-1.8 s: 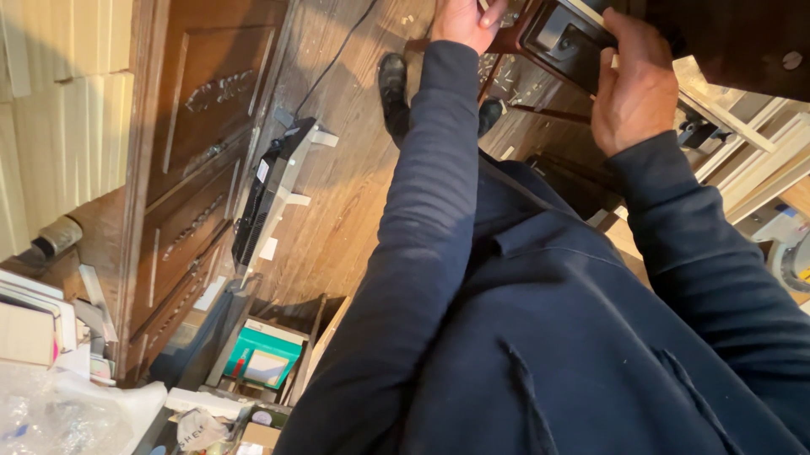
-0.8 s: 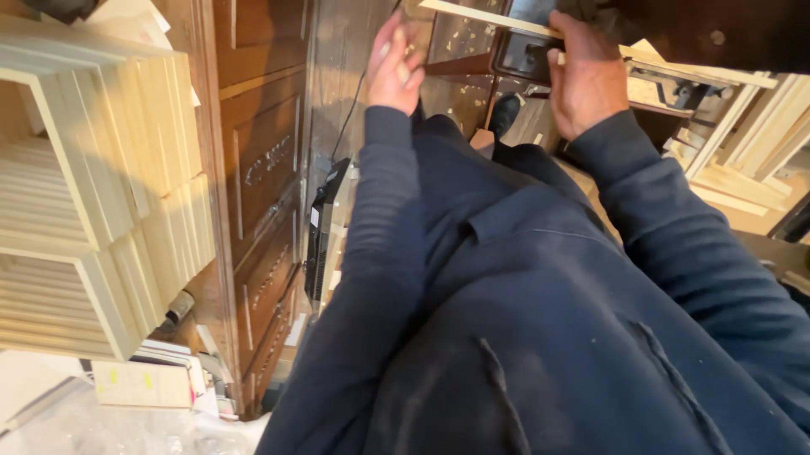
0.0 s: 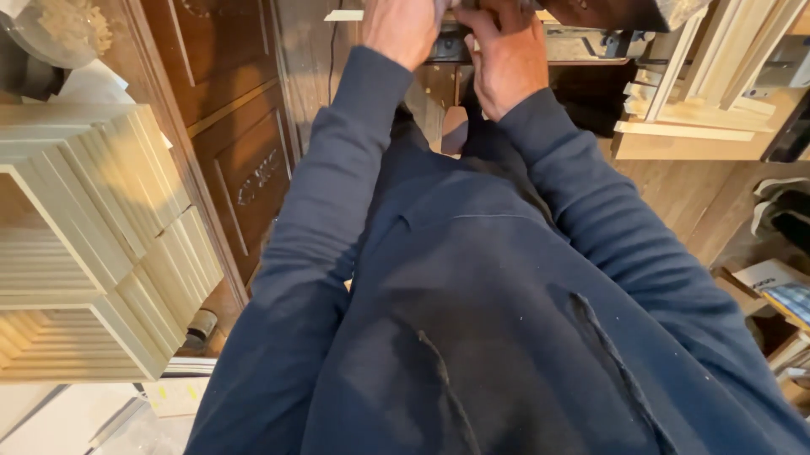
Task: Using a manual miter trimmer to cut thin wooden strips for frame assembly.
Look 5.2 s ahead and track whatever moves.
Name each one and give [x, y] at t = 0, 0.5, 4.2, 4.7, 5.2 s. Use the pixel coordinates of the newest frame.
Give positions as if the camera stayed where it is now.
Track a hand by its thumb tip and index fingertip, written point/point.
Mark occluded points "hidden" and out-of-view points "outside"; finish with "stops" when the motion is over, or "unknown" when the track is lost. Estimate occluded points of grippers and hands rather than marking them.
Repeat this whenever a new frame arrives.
thin pale wooden strip: [449, 15] [467, 26] [507, 54] [529, 43] [499, 24]
right hand: [478, 45]/[461, 15] [476, 57]/[460, 16] [464, 55]/[455, 47] [468, 46]/[453, 27] [454, 49]/[436, 11]

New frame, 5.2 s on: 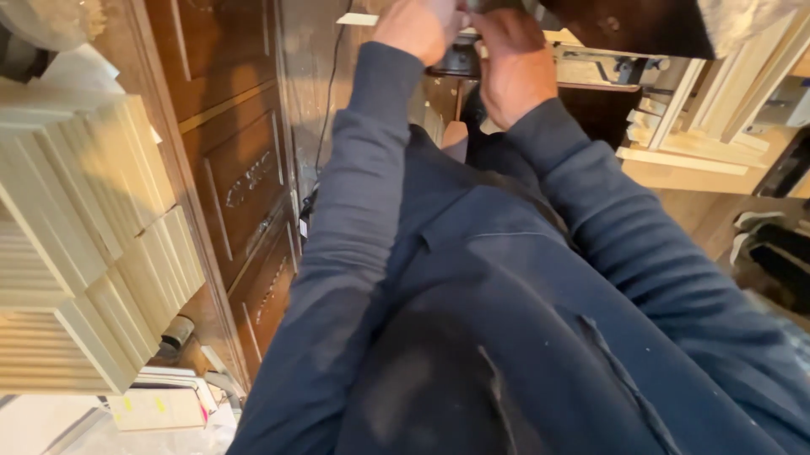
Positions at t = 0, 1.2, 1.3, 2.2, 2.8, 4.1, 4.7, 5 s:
thin pale wooden strip: [532, 35] [513, 37] [513, 39] [495, 43] [503, 41] [503, 43] [498, 46] [496, 46]
short mitered wooden template strip: hidden [476, 29] [477, 29] [488, 32] stops
left hand: [465, 16]/[455, 6] [461, 28]/[460, 18] [461, 29]/[460, 19] [472, 31]/[471, 21] [472, 31]/[472, 21] [475, 31]/[474, 21] stops
right hand: [486, 57]/[473, 18] [646, 61]/[652, 38] [645, 66]/[651, 47] [704, 71]/[703, 53] [647, 61]/[643, 49] [598, 56]/[597, 51] [585, 71]/[584, 61] [584, 71]/[582, 66]

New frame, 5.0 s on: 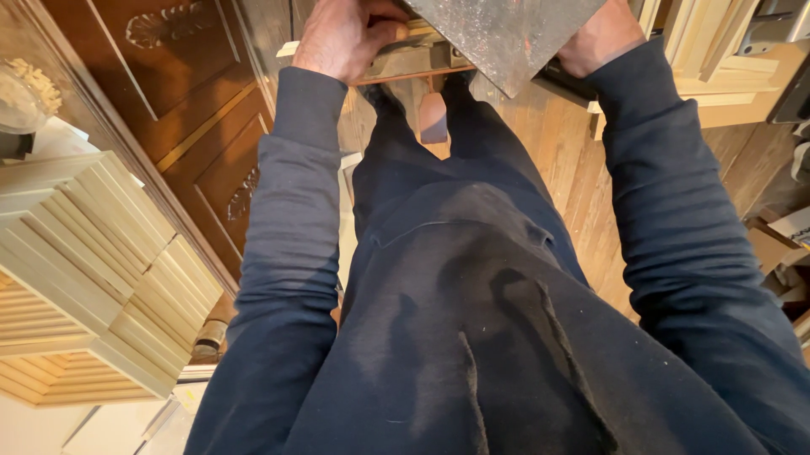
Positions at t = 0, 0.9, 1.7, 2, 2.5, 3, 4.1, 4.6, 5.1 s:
thin pale wooden strip: [428, 37] [419, 37] [421, 24] [416, 29] [398, 30] [406, 29] hidden [412, 27] [414, 32]
left hand: [401, 29]/[397, 16] [398, 30]/[389, 17] [391, 22]/[386, 9] [391, 24]/[383, 9] [386, 22]/[384, 11] [387, 23]/[384, 7] [384, 28]/[371, 5] [384, 26]/[376, 14] [383, 29]/[374, 16]
right hand: [534, 32]/[531, 26] [532, 41]/[531, 33] [505, 50]/[503, 36] [515, 39]/[518, 30] [520, 35]/[519, 26] [519, 28]/[520, 26] unknown

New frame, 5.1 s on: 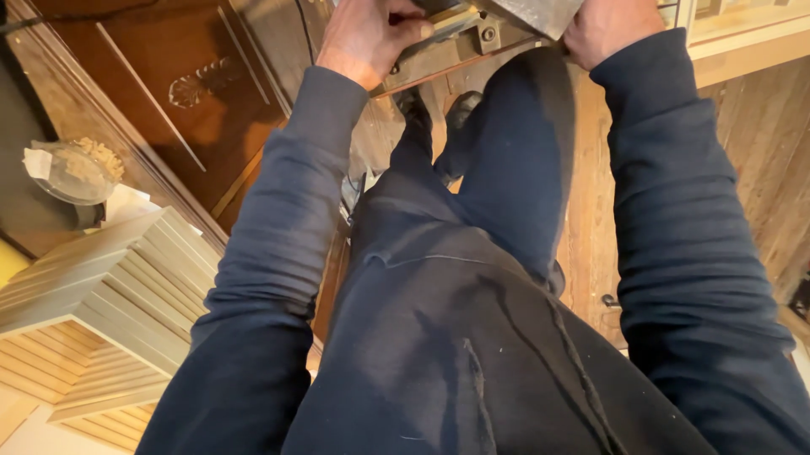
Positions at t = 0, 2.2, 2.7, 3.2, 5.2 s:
right hand: [573, 23]/[584, 18] outside outside unknown

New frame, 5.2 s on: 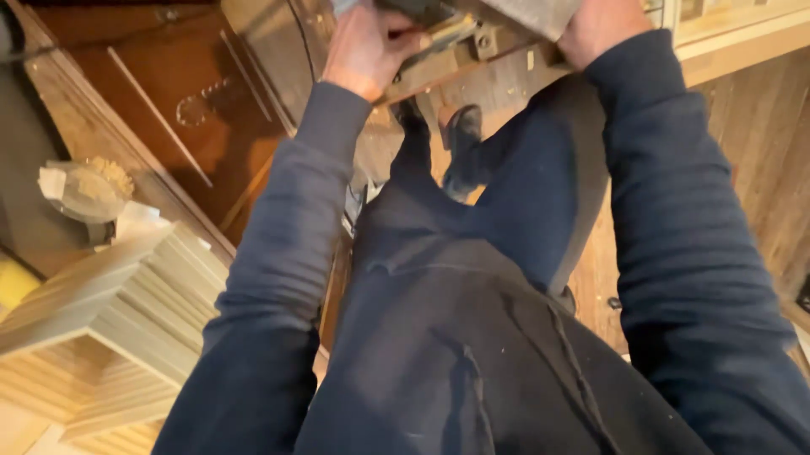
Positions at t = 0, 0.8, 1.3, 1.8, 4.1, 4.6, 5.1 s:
thin pale wooden strip: [453, 29] [448, 48] [448, 46] [449, 46] [540, 11] [548, 12] [500, 37]
right hand: [571, 22]/[573, 1] [548, 25]/[546, 6] [558, 25]/[555, 10] [548, 32]/[549, 10] [584, 4]/outside [581, 11]/outside [580, 27]/[581, 8]

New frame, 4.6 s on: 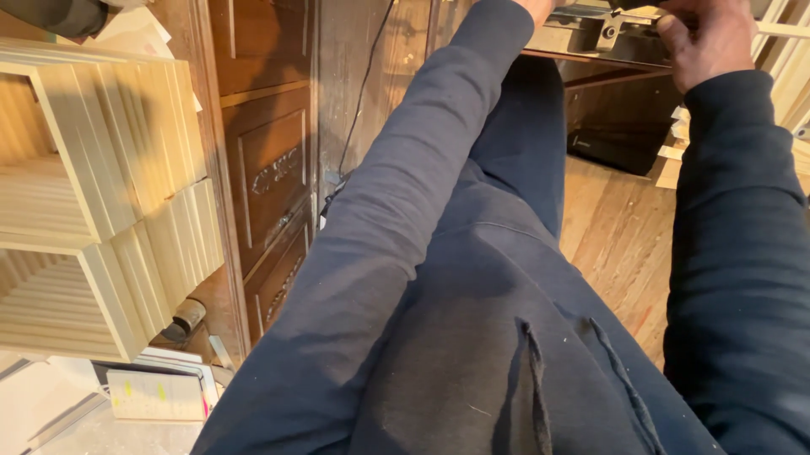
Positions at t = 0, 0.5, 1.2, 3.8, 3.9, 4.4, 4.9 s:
thin pale wooden strip: [645, 13] [594, 18] [571, 14] [505, 1] outside [474, 103] [546, 132]
short mitered wooden template strip: hidden hidden hidden outside outside [461, 101] [528, 128]
leftover wooden strip piece: hidden hidden hidden hidden hidden [679, 46] [590, 175]
right hand: [675, 22]/[678, 9] [667, 37]/[675, 21] [656, 42]/[663, 30] [659, 69]/[657, 66] [676, 55]/[678, 51] [703, 63]/[705, 49] [548, 166]/[581, 176]

